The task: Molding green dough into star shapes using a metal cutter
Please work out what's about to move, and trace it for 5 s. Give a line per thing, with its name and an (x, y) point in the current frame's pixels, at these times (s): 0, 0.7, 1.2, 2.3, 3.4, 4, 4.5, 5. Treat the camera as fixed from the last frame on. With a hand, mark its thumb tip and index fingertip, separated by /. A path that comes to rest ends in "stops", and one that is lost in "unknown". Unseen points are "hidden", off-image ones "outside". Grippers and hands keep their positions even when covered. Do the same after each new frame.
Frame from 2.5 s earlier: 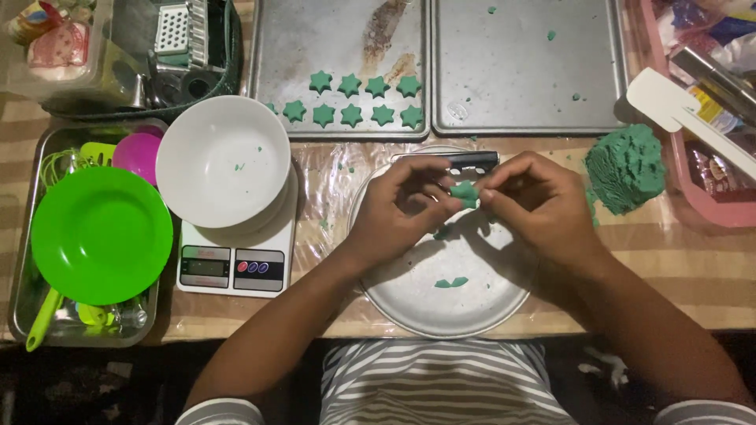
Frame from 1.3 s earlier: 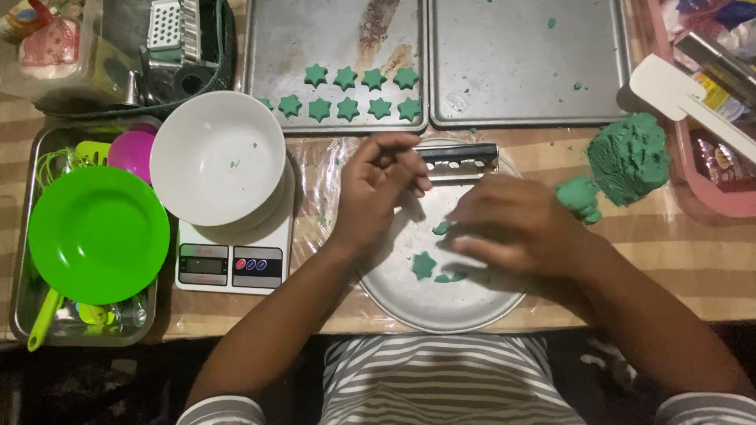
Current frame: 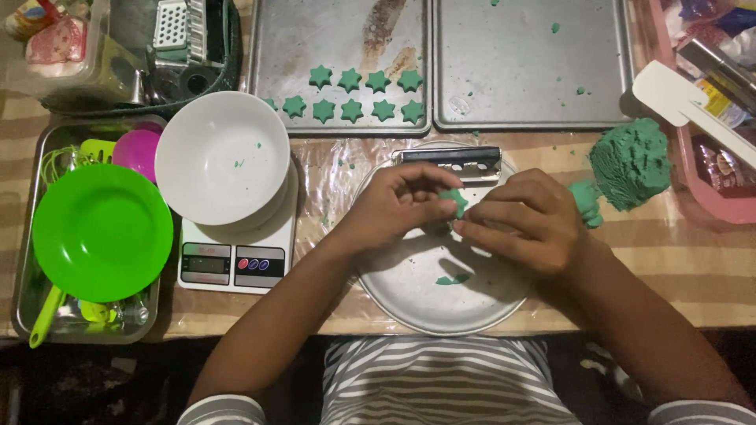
left hand: (458, 213)/(460, 185) (455, 209)/(451, 166) (458, 217)/(455, 165) (456, 212)/(448, 163) (460, 216)/(452, 164) stops
right hand: (462, 239)/(454, 232) (465, 203)/(464, 208) (469, 205)/(463, 196) (473, 205)/(468, 190) (468, 207)/(466, 201) (465, 208)/(463, 203) (467, 200)/(468, 200) (465, 204)/(464, 206)

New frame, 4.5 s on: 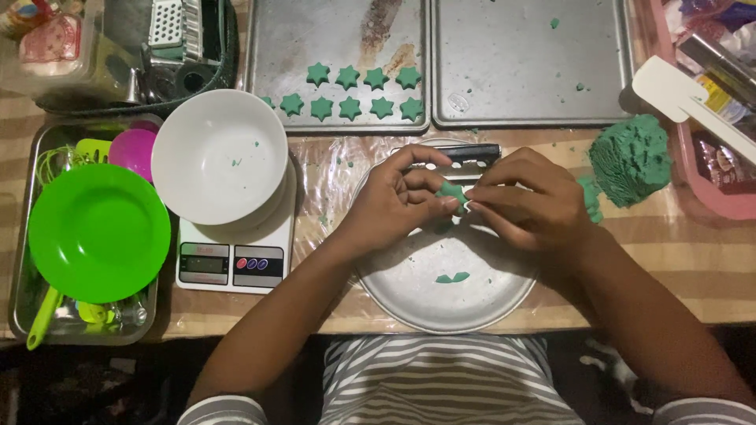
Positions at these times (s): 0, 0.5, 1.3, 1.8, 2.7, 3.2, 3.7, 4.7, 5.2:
right hand: (467, 198)/(468, 199) (465, 203)/(464, 204) (459, 211)/(458, 209) (459, 205)/(459, 201) (464, 201)/(460, 197) (463, 202)/(458, 197) (464, 207)/(460, 202) (469, 195)/(463, 181) (463, 194)/(464, 181)

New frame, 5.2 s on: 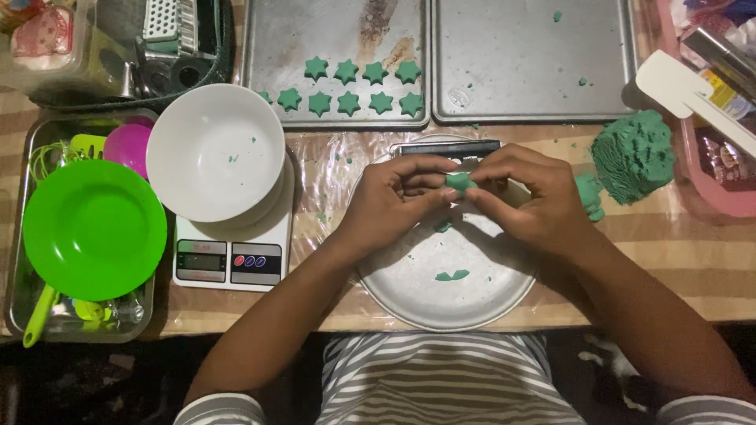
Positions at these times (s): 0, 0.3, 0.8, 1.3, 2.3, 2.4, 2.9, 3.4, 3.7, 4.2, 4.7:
green dough star: (459, 183) (458, 189) (406, 127) (282, 66) hidden hidden hidden (289, 70) stops
small green dough scrap: (443, 226) (443, 226) (443, 226) (443, 226) (443, 226) (443, 226) (443, 226) (443, 226) (439, 241) (434, 264) (449, 263)
left hand: (454, 195)/(456, 163) (449, 186)/(453, 161) (388, 129)/(398, 115) (266, 67)/(282, 64) (271, 75)/(296, 65) (269, 72)/(296, 66) (302, 72)/(295, 62) (432, 227)/(444, 200) (438, 230)/(436, 229) (428, 278)/(433, 265) (440, 273)/(449, 258)
right hand: (464, 191)/(465, 178) (467, 190)/(468, 182) (472, 181)/(471, 167) (469, 194)/(477, 176) (452, 205)/(470, 189) (453, 204)/(469, 186) (451, 207)/(473, 196) (500, 234)/(489, 214) (478, 238)/(471, 240) (454, 289)/(462, 285) (462, 280)/(454, 268)

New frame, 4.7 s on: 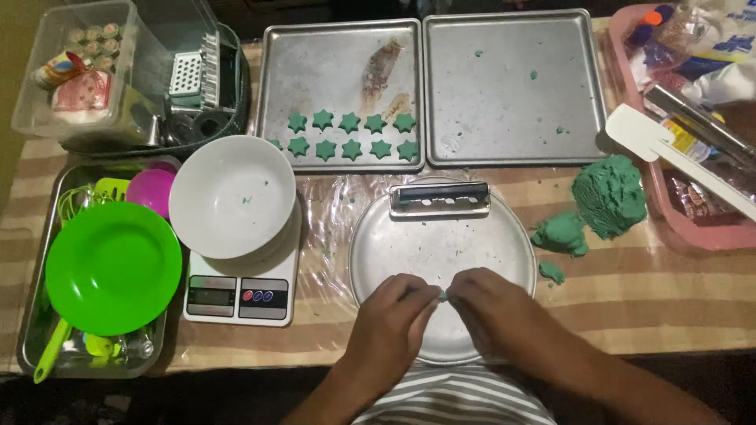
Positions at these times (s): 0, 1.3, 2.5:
small green dough scrap: (442, 294) (593, 208) hidden
thin green dough trimmings: (444, 295) (593, 208) hidden
left hand: (435, 304)/(442, 289) (433, 313)/(433, 306) (401, 233)/(398, 172)
right hand: (456, 311)/(448, 299) (596, 215)/(601, 202) (452, 211)/(440, 183)

